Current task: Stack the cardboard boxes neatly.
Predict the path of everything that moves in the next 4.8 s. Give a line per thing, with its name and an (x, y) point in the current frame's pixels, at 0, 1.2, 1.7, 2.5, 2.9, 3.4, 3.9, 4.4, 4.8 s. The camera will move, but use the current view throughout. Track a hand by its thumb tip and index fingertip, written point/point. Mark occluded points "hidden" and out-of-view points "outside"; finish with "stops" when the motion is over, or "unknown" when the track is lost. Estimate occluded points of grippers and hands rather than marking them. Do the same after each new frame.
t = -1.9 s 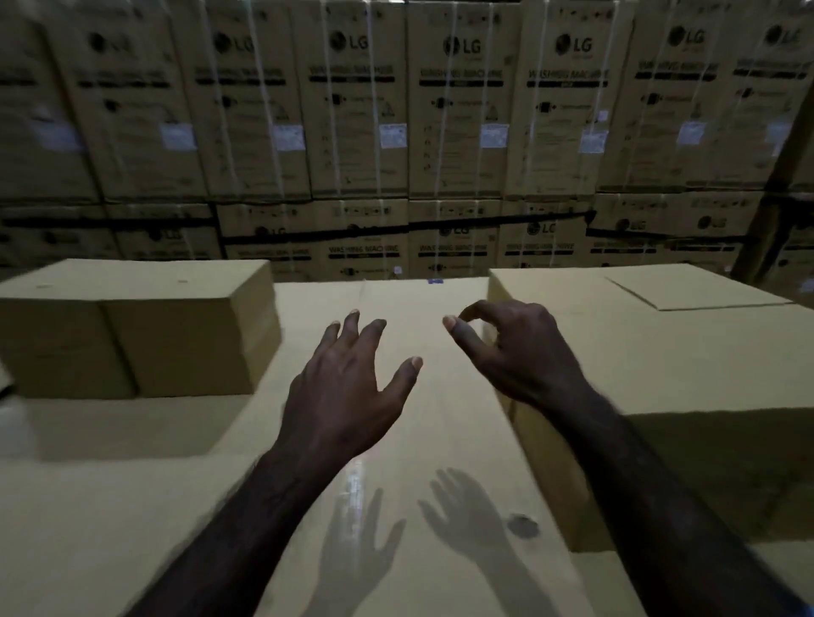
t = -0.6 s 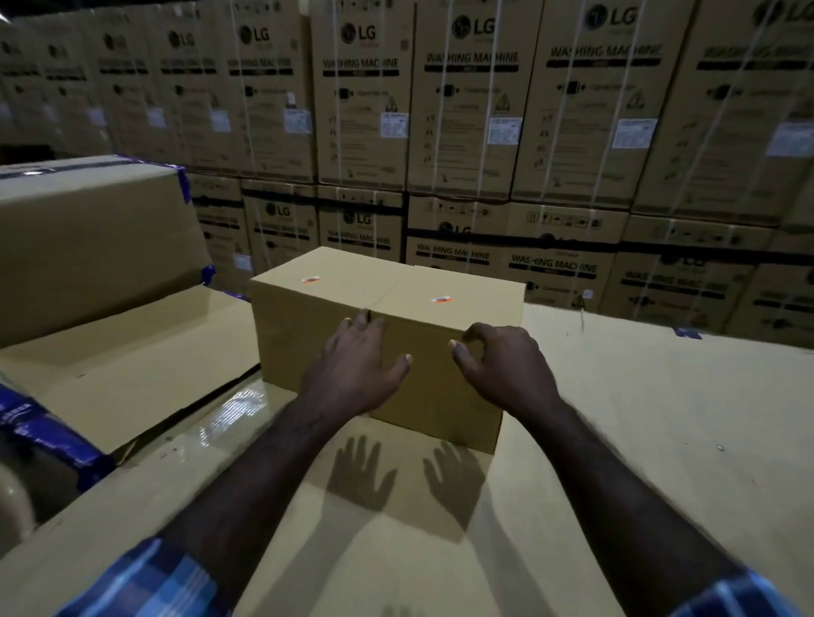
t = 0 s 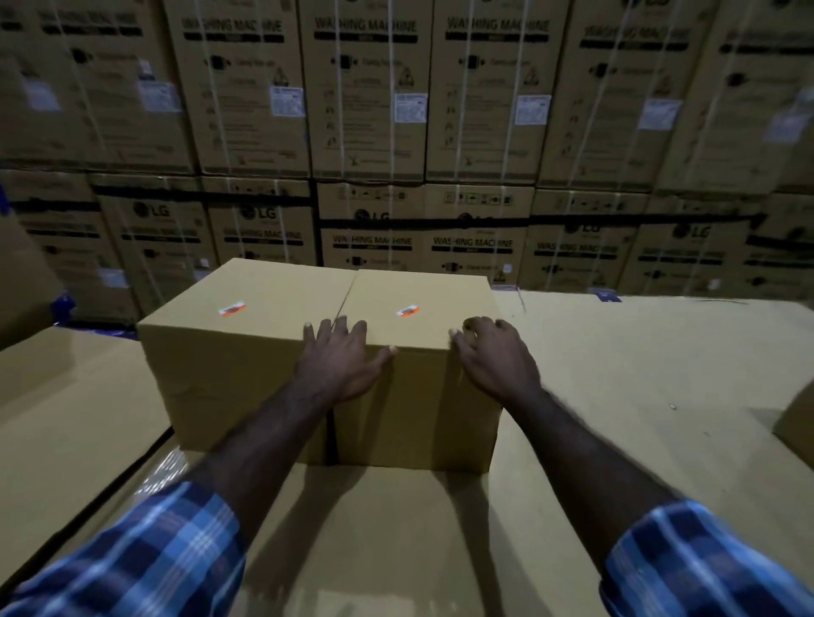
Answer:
small brown cardboard box: (417, 366) (527, 381) (787, 504) outside outside outside stops
orange and white label: (408, 310) (524, 305) (805, 400) outside outside outside outside outside outside
left hand: (393, 347)/(362, 323) (513, 320)/(462, 294) outside/(744, 394) outside outside outside outside outside outside
right hand: (456, 330)/(470, 322) (638, 332)/(631, 316) outside outside outside outside outside outside outside

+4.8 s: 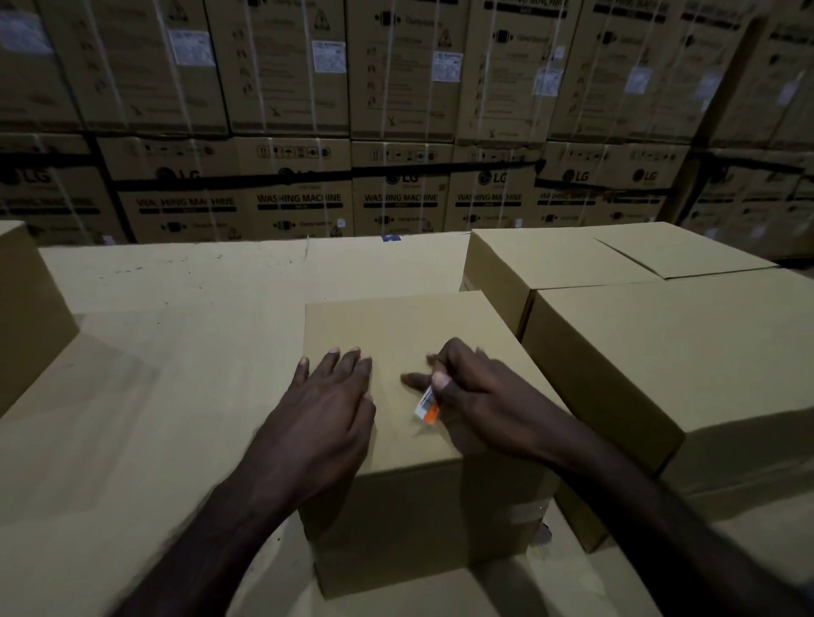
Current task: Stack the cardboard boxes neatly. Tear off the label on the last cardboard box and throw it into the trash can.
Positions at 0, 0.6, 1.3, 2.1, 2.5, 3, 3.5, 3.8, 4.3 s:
orange and white label: (427, 406) (410, 416) (481, 371) outside outside outside outside stops
left hand: (370, 391)/(374, 345) (372, 387)/(373, 347) (389, 382)/(387, 329) outside outside outside outside outside outside
right hand: (431, 373)/(433, 385) (410, 378)/(409, 388) (492, 342)/(488, 346) outside outside outside outside outside outside

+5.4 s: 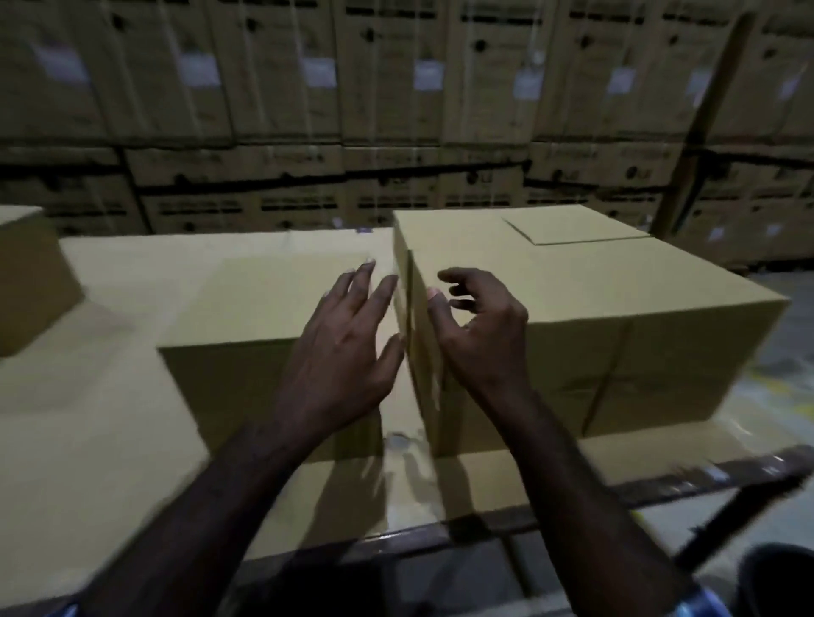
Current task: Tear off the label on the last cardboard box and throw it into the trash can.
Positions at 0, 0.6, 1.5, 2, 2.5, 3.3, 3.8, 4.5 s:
small brown cardboard box: (282, 350) (277, 340) (267, 109) (554, 130) (628, 166) (627, 165) (628, 155) (628, 155)
left hand: (404, 336)/(390, 270) (241, 305)/(214, 289) (246, 26)/(199, 3) (547, 55)/(512, 60) (636, 57)/(593, 79) (639, 67)/(588, 84) (569, 55)/(538, 47) outside
right hand: (434, 289)/(441, 274) (319, 303)/(340, 286) (343, 67)/(366, 52) (626, 59)/(633, 53) (694, 72)/(691, 80) (696, 59)/(693, 74) (569, 55)/(571, 61) (13, 111)/(47, 107)

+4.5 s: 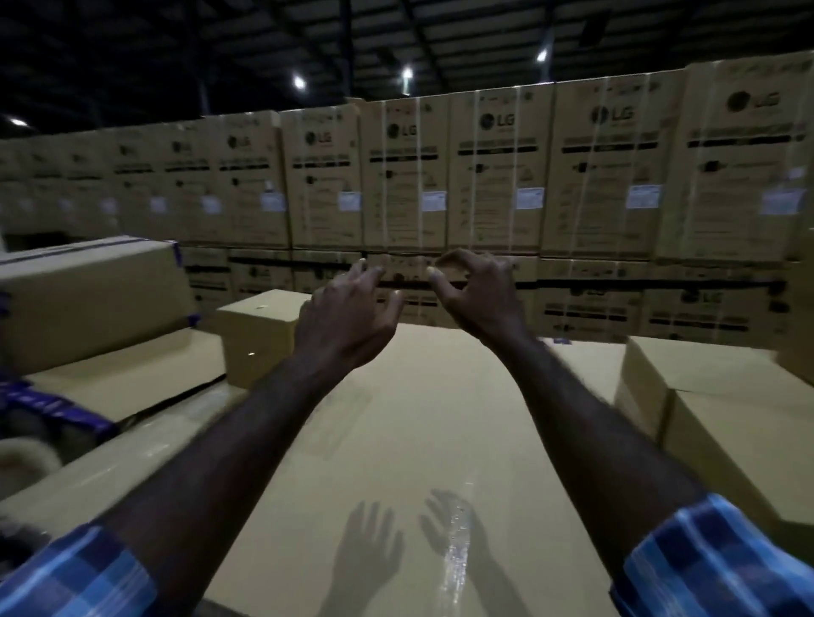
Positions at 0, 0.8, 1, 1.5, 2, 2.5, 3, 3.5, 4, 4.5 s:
small brown cardboard box with tape seam: (263, 335) (263, 335) (263, 335) (263, 335) (266, 340) (269, 338) (296, 312) (333, 315) (413, 354) (466, 406)
orange and white label: (262, 307) (262, 307) (262, 307) (262, 307) (254, 309) (260, 305) (289, 283) (328, 280) (413, 302) (466, 356)
left hand: (400, 291)/(382, 264) (271, 326)/(258, 307) (270, 329)/(259, 313) (250, 328)/(243, 312) (236, 307)/(232, 303) (242, 302)/(240, 299) (268, 282)/(267, 276) (305, 279)/(302, 271) (388, 298)/(381, 291) (445, 354)/(433, 342)
right hand: (430, 271)/(437, 265) (297, 321)/(303, 319) (289, 326)/(296, 322) (266, 322)/(280, 313) (270, 314)/(284, 311) (275, 305)/(292, 303) (306, 287)/(323, 282) (355, 287)/(373, 279) (457, 312)/(476, 304) (524, 370)/(538, 359)

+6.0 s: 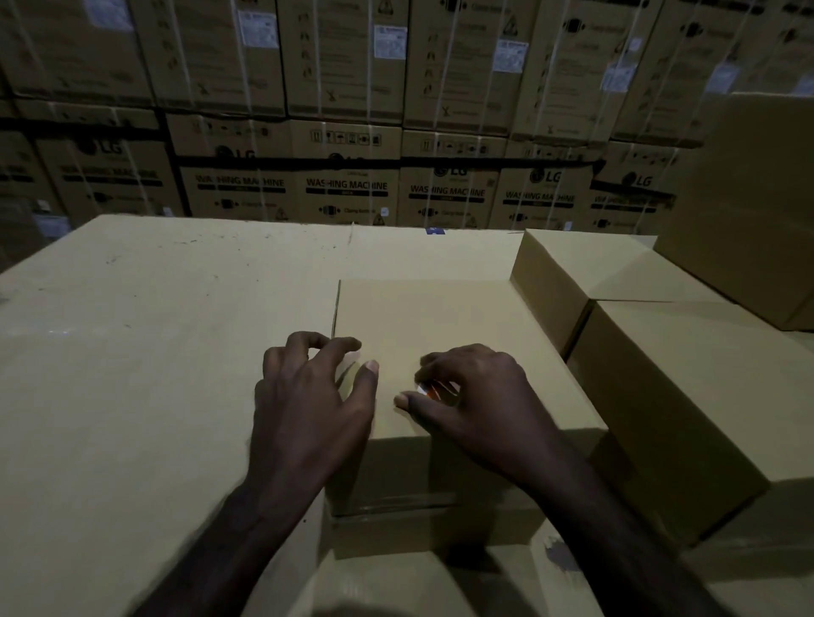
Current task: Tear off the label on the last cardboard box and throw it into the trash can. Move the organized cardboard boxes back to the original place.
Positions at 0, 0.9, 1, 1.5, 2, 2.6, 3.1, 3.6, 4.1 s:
orange and white label: (431, 391) (434, 366) (427, 392) (430, 387) (463, 362) (436, 407) (464, 373) (505, 365) (592, 385)
left hand: (371, 364)/(356, 338) (382, 356)/(380, 330) (380, 354)/(378, 328) (373, 348)/(377, 327) (377, 352)/(378, 328) (388, 353)/(383, 325) (398, 359)/(397, 324) (403, 356)/(401, 322) (512, 371)/(502, 324)
right hand: (400, 391)/(411, 371) (452, 354)/(449, 367) (443, 381)/(439, 396) (441, 380)/(440, 385) (470, 346)/(468, 355) (448, 391)/(441, 392) (471, 361)/(468, 363) (523, 351)/(519, 360) (620, 369)/(612, 359)

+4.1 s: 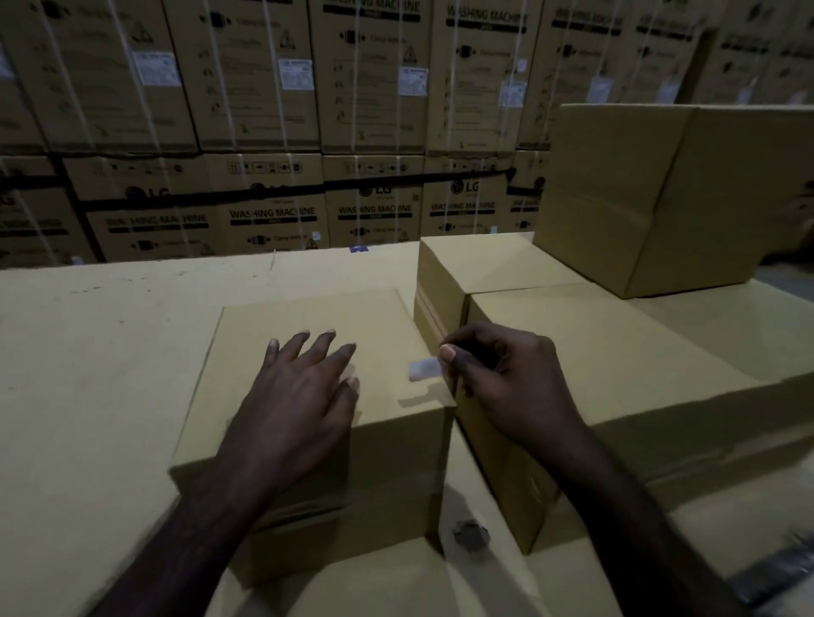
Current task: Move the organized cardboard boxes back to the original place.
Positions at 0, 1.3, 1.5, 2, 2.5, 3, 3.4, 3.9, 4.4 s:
orange and white label: (425, 369) outside outside outside outside hidden hidden hidden hidden
left hand: (359, 368)/(357, 327) outside outside outside outside outside outside outside outside
right hand: (445, 351)/(439, 344) outside outside outside outside outside outside outside outside

